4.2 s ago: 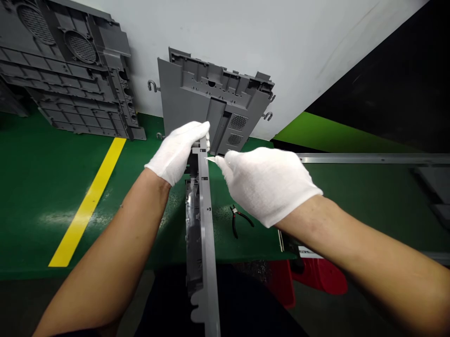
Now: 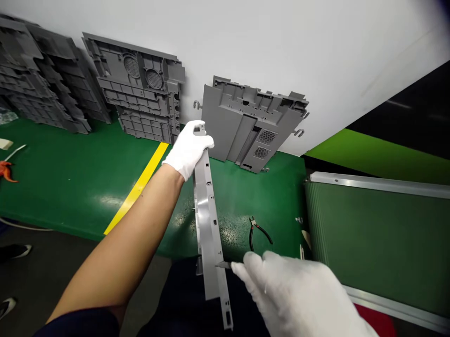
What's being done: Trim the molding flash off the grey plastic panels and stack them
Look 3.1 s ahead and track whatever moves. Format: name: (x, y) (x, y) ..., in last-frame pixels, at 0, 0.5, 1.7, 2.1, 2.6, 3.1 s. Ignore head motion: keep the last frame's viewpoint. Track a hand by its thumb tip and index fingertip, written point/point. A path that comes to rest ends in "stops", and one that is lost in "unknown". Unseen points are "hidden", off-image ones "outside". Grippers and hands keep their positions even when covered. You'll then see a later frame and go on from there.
grey plastic panel with vents: (209, 225) (211, 225) (215, 222) (206, 209) (206, 202) (210, 205)
white-handled trimming knife: (228, 266) (236, 264) hidden (220, 153) (210, 136) (213, 140)
left hand: (212, 146)/(206, 125) (213, 149)/(210, 131) (217, 147)/(213, 132) (207, 114)/(208, 133) (205, 114)/(205, 132) (208, 116)/(207, 133)
right hand: (242, 270)/(264, 290) (252, 269)/(269, 285) unknown

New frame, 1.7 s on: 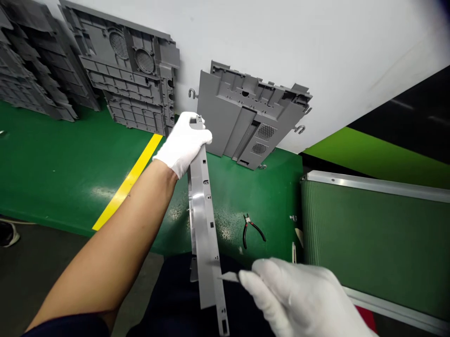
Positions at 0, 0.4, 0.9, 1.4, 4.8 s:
grey plastic panel with vents: (205, 225) (198, 214) (201, 211) (204, 213) hidden
grey plastic panel with vents: (247, 120) (247, 120) (247, 120) (247, 120) (230, 109)
white-handled trimming knife: hidden (215, 155) (205, 135) (208, 139) hidden
left hand: (210, 142)/(206, 125) (199, 105)/(200, 126) (196, 105)/(197, 125) (201, 106)/(199, 126) (231, 80)/(231, 77)

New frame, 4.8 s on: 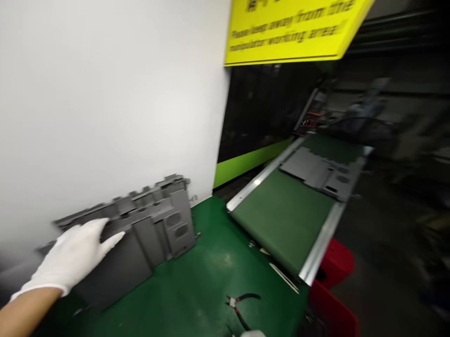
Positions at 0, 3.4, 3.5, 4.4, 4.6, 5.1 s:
grey plastic panel with vents: (130, 251) hidden outside outside outside outside
red and black flush cutters: (239, 303) outside outside outside (261, 318) (221, 291)

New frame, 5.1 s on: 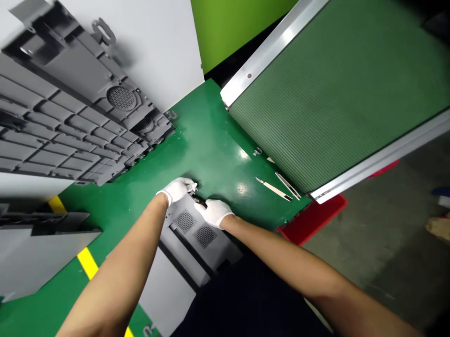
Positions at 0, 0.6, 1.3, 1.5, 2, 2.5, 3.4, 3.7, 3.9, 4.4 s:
grey plastic panel with vents: (181, 262) (180, 264) (178, 266) (172, 254) (194, 257) (171, 254) (213, 264) (214, 265) stops
red and black flush cutters: (200, 200) (198, 197) (220, 203) (236, 211) (284, 235) (266, 227) (258, 232) stops
left hand: (198, 186)/(195, 192) (197, 186)/(192, 191) (203, 179)/(201, 186) (260, 207)/(254, 211) (205, 255)/(205, 241) (123, 272)/(121, 251) (257, 219)/(243, 224) (259, 219)/(245, 224) (258, 219)/(244, 225) (258, 220)/(249, 225)
right hand: (195, 204)/(205, 210) (194, 202)/(208, 207) (217, 203)/(224, 214) (258, 219)/(259, 236) (287, 239)/(286, 257) (268, 232)/(270, 249) (261, 237)/(262, 242) (262, 237)/(264, 240) (261, 238)/(264, 240) (261, 240)/(263, 244)

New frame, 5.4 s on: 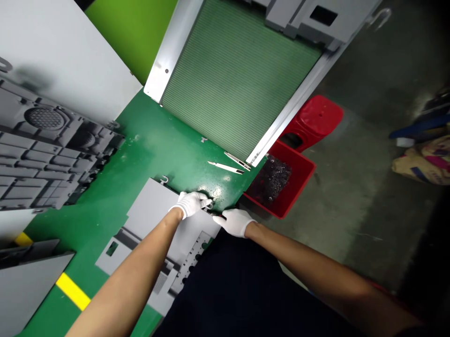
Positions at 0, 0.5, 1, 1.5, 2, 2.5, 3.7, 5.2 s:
grey plastic panel with vents: (159, 247) (159, 245) (159, 246) (156, 248) (154, 245) (157, 239) (159, 229) (154, 229)
red and black flush cutters: (216, 213) (215, 212) (215, 209) (213, 212) (229, 209) (192, 197) (173, 188) (170, 185)
left hand: (213, 200)/(206, 207) (213, 201)/(206, 208) (211, 203)/(208, 208) (212, 205)/(208, 208) (229, 186)/(231, 179) (174, 179)/(167, 184) (172, 177)/(169, 182) (168, 172)/(168, 177)
right hand: (214, 218)/(225, 223) (210, 215)/(222, 219) (211, 218)/(224, 216) (207, 216)/(221, 218) (229, 213)/(231, 221) (186, 198)/(198, 206) (168, 188)/(182, 195) (164, 185)/(181, 193)

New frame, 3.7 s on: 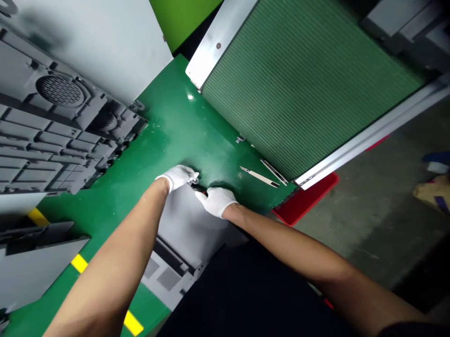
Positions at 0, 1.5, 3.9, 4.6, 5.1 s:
grey plastic panel with vents: (186, 239) (184, 240) hidden outside outside
white-handled trimming knife: (259, 177) (259, 177) (202, 319) outside outside
red and black flush cutters: (200, 189) (196, 185) (233, 206) stops
right hand: (197, 192)/(209, 199) (192, 187)/(206, 195) outside outside outside

